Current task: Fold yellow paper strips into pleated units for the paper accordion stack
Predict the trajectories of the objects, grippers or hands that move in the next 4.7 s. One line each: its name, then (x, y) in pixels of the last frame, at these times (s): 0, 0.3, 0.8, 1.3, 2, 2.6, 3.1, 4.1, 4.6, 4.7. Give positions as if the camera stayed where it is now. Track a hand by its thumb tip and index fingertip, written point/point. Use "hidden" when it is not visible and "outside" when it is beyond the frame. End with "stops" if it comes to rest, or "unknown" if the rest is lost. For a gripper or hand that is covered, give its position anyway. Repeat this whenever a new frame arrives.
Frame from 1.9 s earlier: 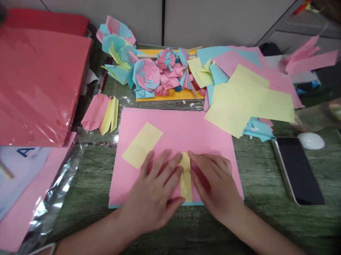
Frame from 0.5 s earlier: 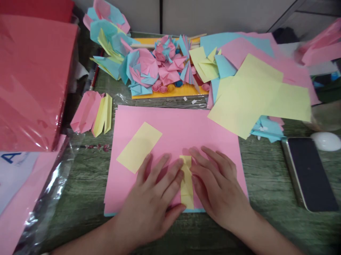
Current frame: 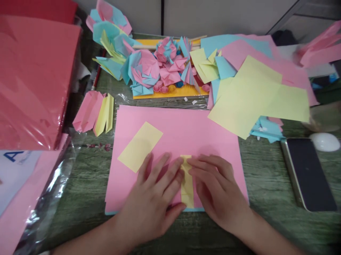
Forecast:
right hand: (201, 181)/(190, 173) (207, 181)/(192, 174) (202, 183)/(188, 177) (198, 190)/(186, 184) (200, 181)/(191, 181) (203, 184)/(191, 183) (204, 184)/(193, 184) (204, 182)/(189, 179) (204, 182)/(191, 182) (203, 182)/(188, 180)

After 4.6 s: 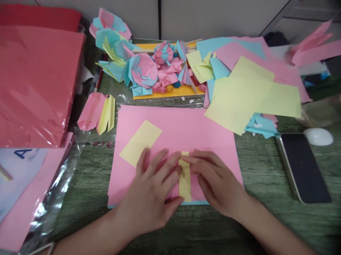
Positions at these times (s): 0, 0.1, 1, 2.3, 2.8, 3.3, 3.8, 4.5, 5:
folded yellow paper strip: (184, 177) (185, 178) (184, 178) (185, 182) (186, 183) (186, 185) (178, 199) (183, 191) (192, 166)
left hand: (183, 198)/(182, 171) (183, 199)/(182, 171) (184, 200)/(181, 171) (185, 204)/(184, 172) (185, 207)/(185, 174) (186, 208)/(187, 178) (172, 178)/(174, 174) (169, 202)/(169, 206) (171, 196)/(189, 190)
right hand: (201, 175)/(188, 175) (200, 175)/(186, 173) (200, 174)/(187, 172) (206, 167)/(195, 168) (202, 173)/(187, 170) (206, 174)/(190, 171) (197, 189)/(177, 182) (195, 201)/(190, 185) (198, 184)/(188, 178)

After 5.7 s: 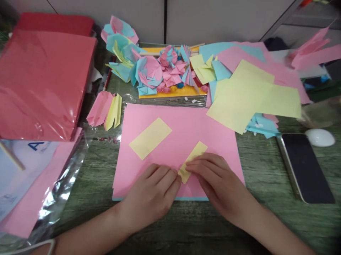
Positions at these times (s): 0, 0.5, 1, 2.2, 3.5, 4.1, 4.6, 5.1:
left hand: (175, 185)/(180, 179) (177, 176)/(177, 173) (160, 204)/(179, 183) (158, 202)/(176, 181) (164, 199)/(179, 180) (164, 199)/(182, 179) (166, 198)/(175, 183) (168, 193)/(180, 177)
right hand: (201, 176)/(186, 170) (190, 174)/(186, 175) (189, 171)/(187, 170) (187, 168)/(186, 170) (190, 173)/(187, 165) (193, 173)/(187, 163) (193, 173)/(186, 163) (196, 171)/(189, 163)

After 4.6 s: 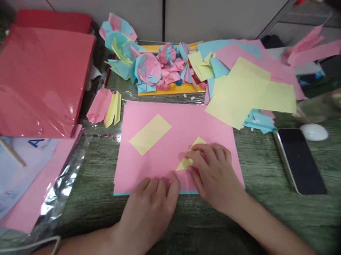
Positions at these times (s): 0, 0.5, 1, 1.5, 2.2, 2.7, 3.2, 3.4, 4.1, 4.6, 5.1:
folded yellow paper strip: (190, 155) (190, 155) (195, 152) (197, 169) (196, 168) (191, 173) stops
left hand: (166, 191)/(174, 177) (168, 187)/(180, 172) (182, 186)/(185, 172) (193, 209)/(198, 192) (191, 213)/(199, 181) (191, 207)/(192, 186) (189, 201)/(190, 180) (188, 196)/(188, 179) (187, 200)/(189, 178) stops
right hand: (192, 168)/(186, 158) (195, 165)/(188, 158) (207, 151)/(207, 136) (198, 155)/(193, 150) (212, 155)/(207, 139) (203, 160)/(200, 145) (203, 172)/(187, 161) (198, 176)/(184, 166) (200, 179)/(186, 171) (199, 174)/(186, 162) (198, 175)/(186, 162)

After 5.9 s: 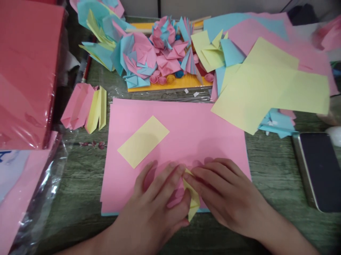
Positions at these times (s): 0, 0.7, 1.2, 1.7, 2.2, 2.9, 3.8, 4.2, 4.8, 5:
left hand: (188, 220)/(190, 193) (186, 213)/(185, 188) (179, 200)/(188, 176) (175, 201)/(183, 184) (173, 199)/(186, 177) (170, 195)/(183, 178) (173, 196)/(185, 178) (178, 198)/(186, 179) (182, 219)/(189, 204) (191, 227)/(193, 206)
right hand: (200, 192)/(185, 177) (201, 189)/(186, 178) (203, 189)/(187, 179) (204, 189)/(187, 180) (202, 191)/(188, 182) (202, 182)/(185, 170) (206, 187)/(195, 184) (205, 181)/(193, 178) (200, 176)/(196, 170) (205, 172)/(196, 165)

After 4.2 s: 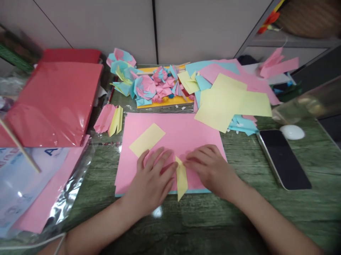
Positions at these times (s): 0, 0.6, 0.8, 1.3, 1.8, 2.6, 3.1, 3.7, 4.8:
folded yellow paper strip: (182, 178) (184, 174) (186, 173) (181, 167) (177, 160) (177, 156) (177, 155) (175, 159) (175, 161)
left hand: (173, 178)/(178, 165) (175, 186)/(180, 178) (183, 198)/(184, 184) (170, 174)/(177, 163) (159, 168)/(166, 163) (161, 170)/(168, 163) (161, 165)/(169, 159) (160, 162)/(166, 158) (162, 163)/(164, 162)
right hand: (192, 165)/(184, 164) (188, 160)/(185, 158) (190, 157)/(185, 154) (194, 155)/(187, 152) (192, 159)/(191, 159) (191, 157)/(189, 150) (194, 156)/(188, 153) (190, 158)/(188, 157) (189, 158)/(189, 159)

